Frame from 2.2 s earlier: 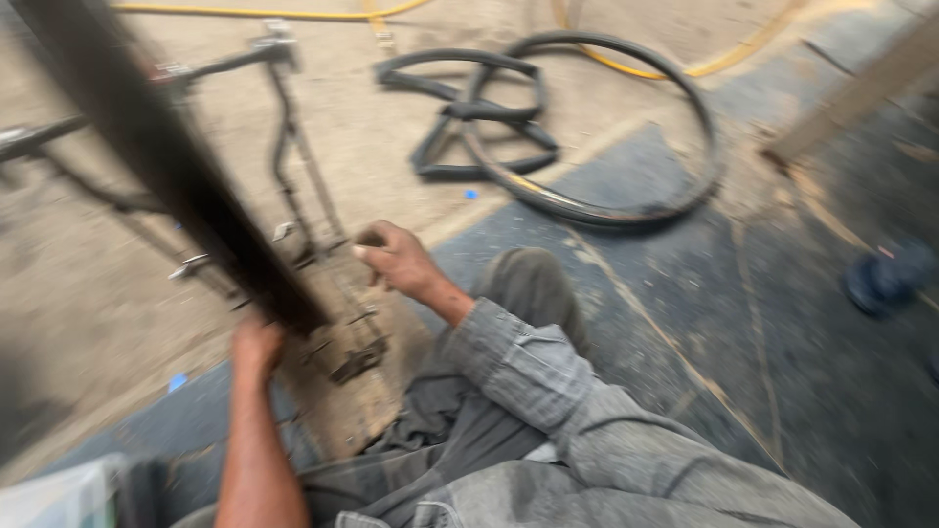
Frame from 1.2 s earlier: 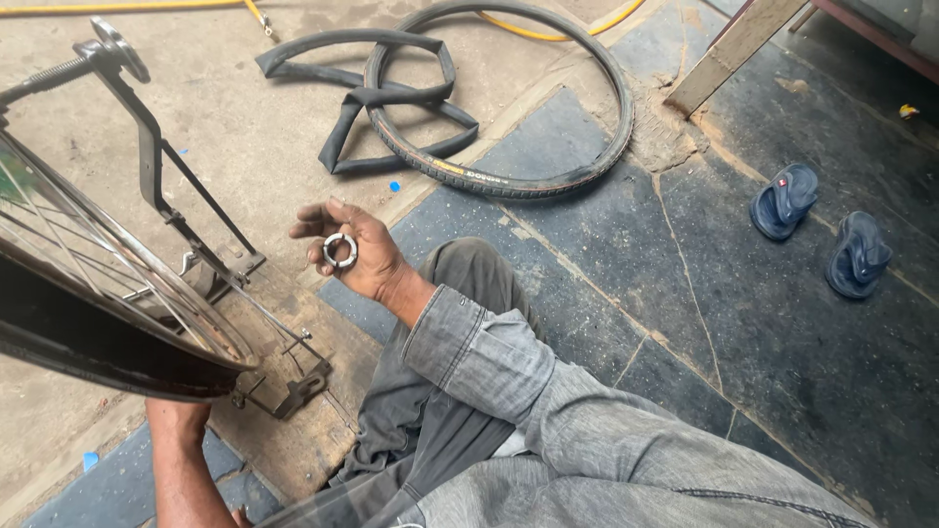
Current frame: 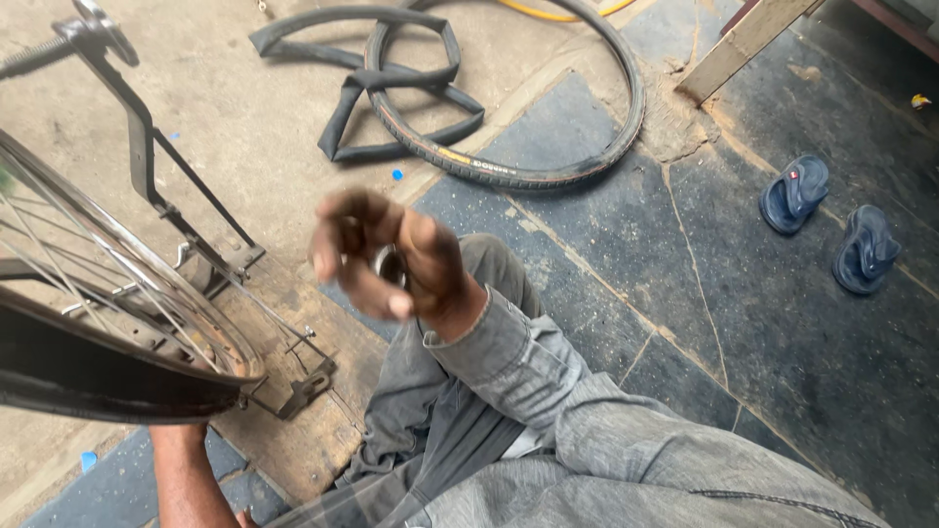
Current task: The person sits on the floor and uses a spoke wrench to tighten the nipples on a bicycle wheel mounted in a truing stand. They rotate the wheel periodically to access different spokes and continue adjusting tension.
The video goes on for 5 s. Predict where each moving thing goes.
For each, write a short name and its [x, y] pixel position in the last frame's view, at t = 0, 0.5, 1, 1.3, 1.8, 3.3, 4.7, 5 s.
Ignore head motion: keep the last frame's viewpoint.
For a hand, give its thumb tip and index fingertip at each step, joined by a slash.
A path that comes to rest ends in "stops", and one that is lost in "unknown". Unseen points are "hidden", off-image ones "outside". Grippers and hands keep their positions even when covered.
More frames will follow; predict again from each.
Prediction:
bicycle wheel without tire: [103, 301] [103, 301] [117, 297] [75, 368] stops
round metal spoke wrench: [390, 265] [307, 359] hidden hidden hidden hidden hidden hidden
left hand: [200, 367]/[184, 354] [224, 366]/[219, 362] [232, 336]/[209, 338] stops
right hand: [425, 220]/[330, 217] [281, 430]/[234, 379] [250, 333]/[242, 331] [283, 363]/[270, 333] [290, 365]/[281, 336] [289, 357]/[282, 332] [286, 362]/[280, 334] [291, 347]/[288, 333]

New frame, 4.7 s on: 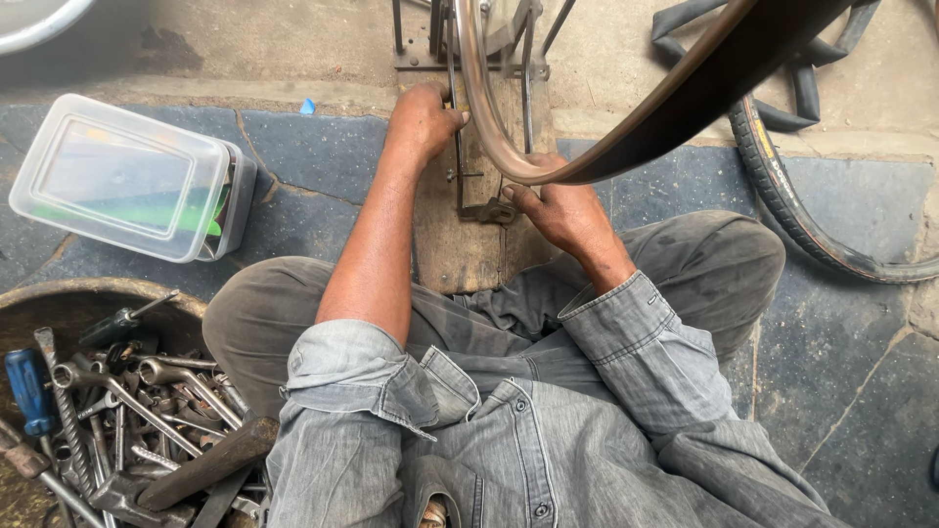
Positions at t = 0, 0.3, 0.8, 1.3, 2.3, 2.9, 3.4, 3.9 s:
bicycle wheel without tire: [624, 85] [624, 85] [621, 82] [623, 64] [623, 64] [495, 10] [433, 2] [433, 2]
left hand: [463, 118]/[450, 100] [462, 121]/[447, 102] [464, 116]/[450, 106] [460, 115]/[446, 98] [449, 114]/[444, 98] [441, 123]/[427, 110] [433, 125]/[424, 107] [433, 125]/[423, 110]
right hand: [507, 193]/[517, 165] [520, 185]/[524, 170] [737, 209]/[748, 109] [510, 191]/[521, 152] [519, 200]/[544, 144] [521, 196]/[537, 169] [493, 230]/[499, 189] [485, 228]/[492, 188]

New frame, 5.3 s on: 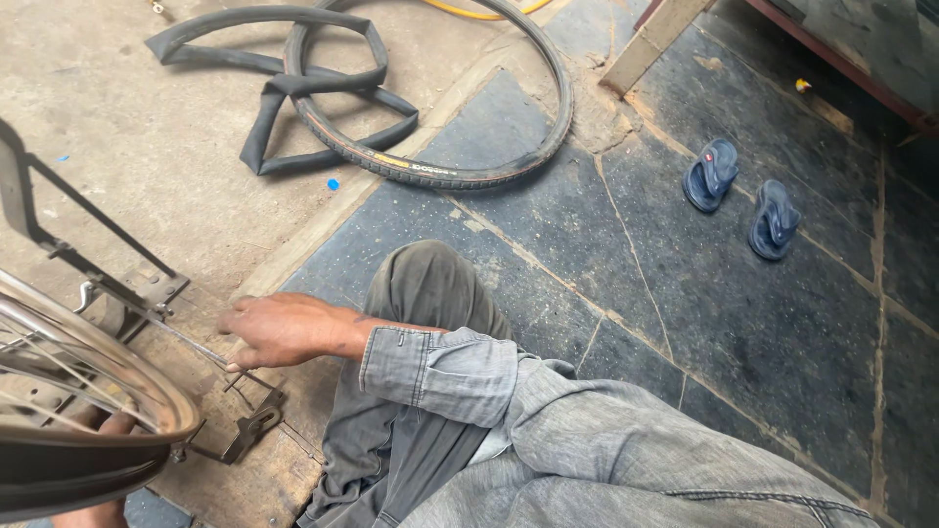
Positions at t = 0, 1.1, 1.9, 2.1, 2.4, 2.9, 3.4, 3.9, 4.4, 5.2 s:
bicycle wheel without tire: [81, 403] [81, 403] [134, 341] [108, 395] [17, 365] [17, 365] [17, 365] [75, 359] [163, 281] [163, 281]
left hand: [137, 433]/[114, 411] [126, 391]/[100, 383] unknown
right hand: [233, 369]/[223, 330] [229, 357]/[233, 329] [167, 411]/[139, 388] [212, 435]/[186, 421] [279, 409]/[258, 386] [251, 444]/[224, 426] [234, 394]/[230, 366] [138, 349]/[94, 293] [200, 390]/[177, 361] [187, 397]/[167, 379]

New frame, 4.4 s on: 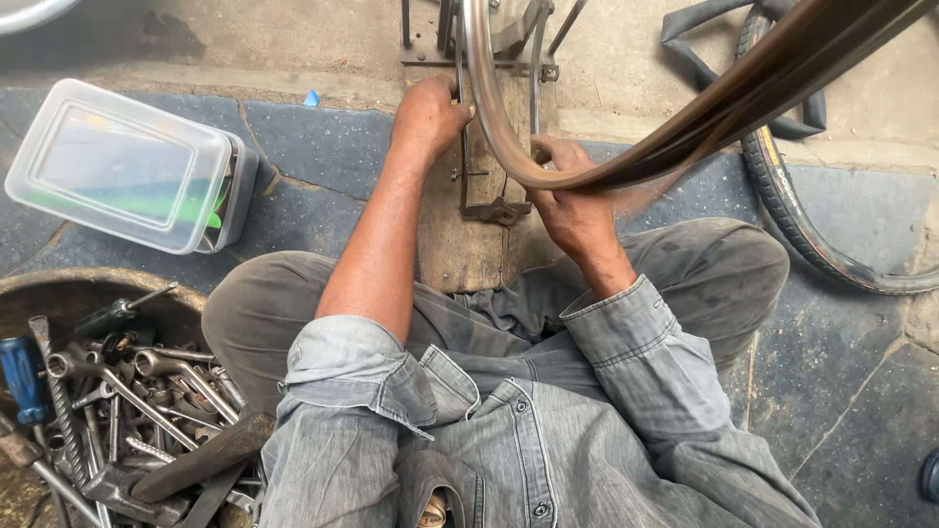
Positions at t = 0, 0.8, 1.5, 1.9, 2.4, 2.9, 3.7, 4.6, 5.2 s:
bicycle wheel without tire: [653, 88] [653, 88] [643, 82] [658, 63] stops
round metal spoke wrench: hidden [544, 160] [720, 190] [607, 170] [538, 158] hidden hidden hidden hidden
left hand: [468, 109]/[458, 92] [468, 110]/[455, 95] [468, 113]/[457, 98] [471, 111]/[456, 97] [467, 113]/[453, 102] [469, 114]/[452, 101] [472, 118]/[464, 99] [458, 111]/[447, 101] [455, 120]/[444, 113]
right hand: [524, 177]/[537, 143] [521, 172]/[525, 148] [684, 224]/[737, 121] [517, 173]/[526, 141] [521, 168]/[524, 143] [522, 174]/[528, 148] [534, 194]/[549, 153] [537, 191]/[539, 161] [539, 190]/[545, 172]

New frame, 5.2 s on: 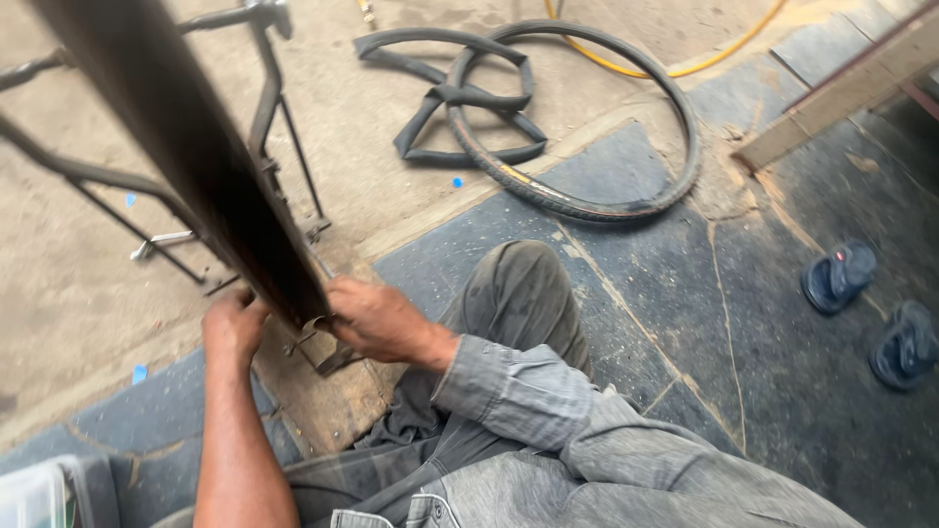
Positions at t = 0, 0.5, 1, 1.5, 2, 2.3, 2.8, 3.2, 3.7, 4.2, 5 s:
bicycle wheel without tire: [191, 154] [191, 154] [253, 241] [249, 262] [241, 262] [236, 270] [256, 276] [265, 266] [248, 235] [242, 181] [368, 202]
left hand: [265, 302]/[256, 301] [269, 296]/[250, 291] [270, 278]/[257, 269] [282, 280]/[254, 259] [265, 302]/[254, 297] [264, 299]/[255, 299] [271, 300]/[260, 295] [284, 279]/[275, 274] [282, 292]/[273, 285] [276, 302]/[262, 295] [258, 313]/[247, 310]
right hand: [321, 325]/[317, 309] [315, 328]/[311, 299] [293, 283]/[289, 259] [273, 258]/[269, 222] [332, 336]/[318, 312] [324, 322]/[310, 302] [337, 340]/[327, 313] [328, 325]/[323, 291] [340, 321]/[337, 297] [351, 326]/[359, 315] [314, 332]/[312, 317]

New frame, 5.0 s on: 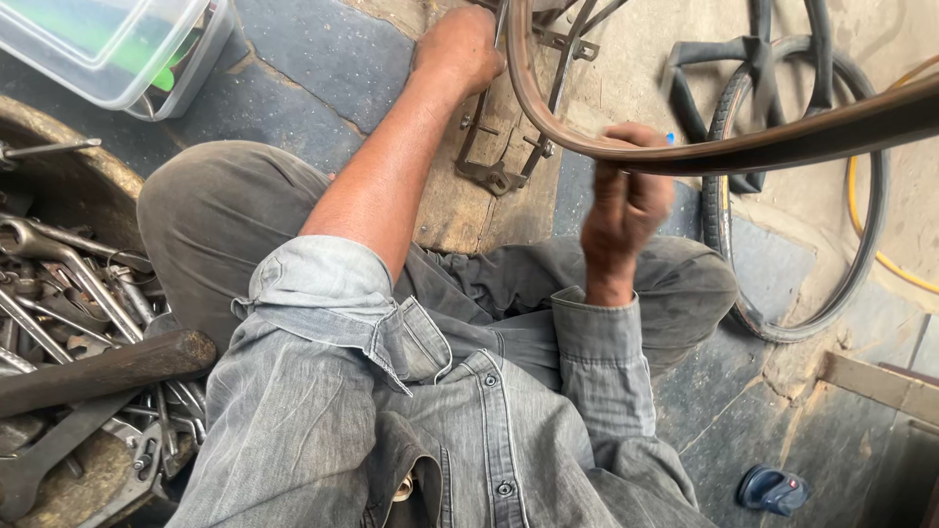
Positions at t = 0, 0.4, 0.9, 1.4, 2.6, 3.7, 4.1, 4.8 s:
bicycle wheel without tire: [690, 95] [710, 86] [721, 103] [715, 138] [666, 31] [606, 43] [618, 45] [719, 105]
round metal spoke wrench: hidden hidden [627, 144] [575, 109] [575, 89] [695, 101] [749, 107] [606, 87]
left hand: [490, 58]/[482, 44] [488, 60]/[479, 45] outside [636, 35]/outside [597, 35]/outside [609, 18]/outside [622, 15]/outside [603, 18]/[611, 0]
right hand: [606, 150]/[604, 134] [678, 179]/[674, 145] [638, 131]/[635, 117] [588, 90]/[578, 75] [568, 97]/[575, 66] [696, 67]/[685, 42] [737, 88]/[737, 61] [610, 82]/[604, 67]

